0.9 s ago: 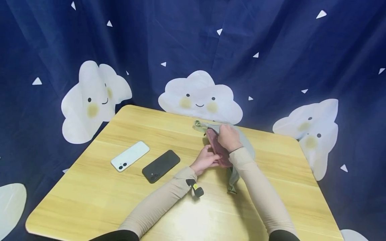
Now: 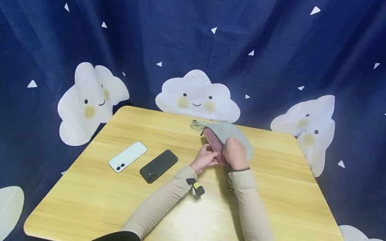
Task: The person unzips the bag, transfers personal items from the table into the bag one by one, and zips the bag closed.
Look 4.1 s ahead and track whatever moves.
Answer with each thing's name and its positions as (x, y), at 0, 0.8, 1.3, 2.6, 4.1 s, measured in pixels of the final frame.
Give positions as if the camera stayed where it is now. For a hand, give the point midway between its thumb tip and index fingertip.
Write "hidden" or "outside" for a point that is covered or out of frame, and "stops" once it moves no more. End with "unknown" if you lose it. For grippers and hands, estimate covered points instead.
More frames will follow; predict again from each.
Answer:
left hand: (216, 151) (211, 146) (210, 144) (215, 148) (219, 150)

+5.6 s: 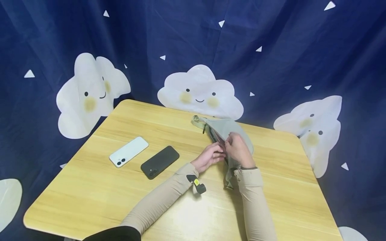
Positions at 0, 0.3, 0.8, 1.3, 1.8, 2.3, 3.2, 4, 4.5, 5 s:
left hand: (223, 149) (222, 150) (221, 146) (217, 143) (214, 141) (195, 136) (135, 137) (126, 153) (127, 157) (124, 155)

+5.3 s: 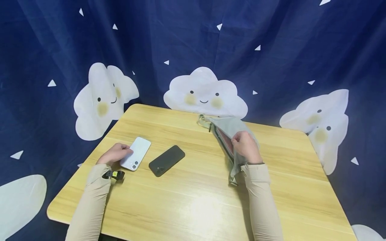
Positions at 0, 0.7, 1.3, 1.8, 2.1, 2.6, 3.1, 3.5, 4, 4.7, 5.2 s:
white phone: (136, 153) (138, 151) (144, 142) (152, 132) (158, 128) (169, 126) (178, 126) (186, 126) (196, 127) (205, 132) (209, 136)
left hand: (129, 152) (131, 148) (137, 141) (145, 131) (151, 127) (162, 126) (172, 125) (180, 126) (191, 128) (200, 133) (205, 137)

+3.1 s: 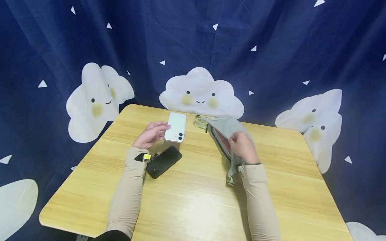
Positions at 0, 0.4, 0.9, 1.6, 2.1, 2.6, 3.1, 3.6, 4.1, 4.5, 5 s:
white phone: (176, 127) (184, 127) (194, 129) (203, 133) (208, 137) (211, 140) (215, 140) (218, 141) stops
left hand: (169, 126) (177, 127) (188, 128) (197, 133) (202, 137) (206, 140) (210, 140) (214, 142) (216, 142) (212, 139) (213, 139)

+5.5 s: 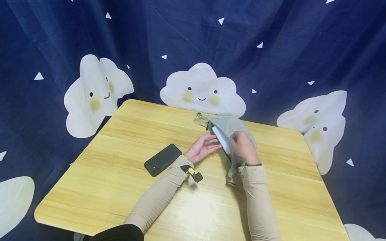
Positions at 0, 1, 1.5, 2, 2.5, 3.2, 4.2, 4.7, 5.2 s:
left hand: (214, 137) (215, 134) (215, 133) (214, 131) (215, 131) (214, 132) (175, 137) (168, 153) (169, 155)

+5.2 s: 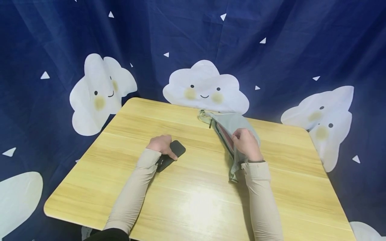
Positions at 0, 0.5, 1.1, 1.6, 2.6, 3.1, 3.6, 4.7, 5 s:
black phone: (171, 155) (176, 145) (175, 144) (175, 145) (182, 144) (185, 143) (189, 142) (199, 142) (205, 143)
left hand: (172, 153) (174, 145) (174, 146) (173, 146) (178, 139) (180, 139) (183, 138) (192, 138) (197, 139)

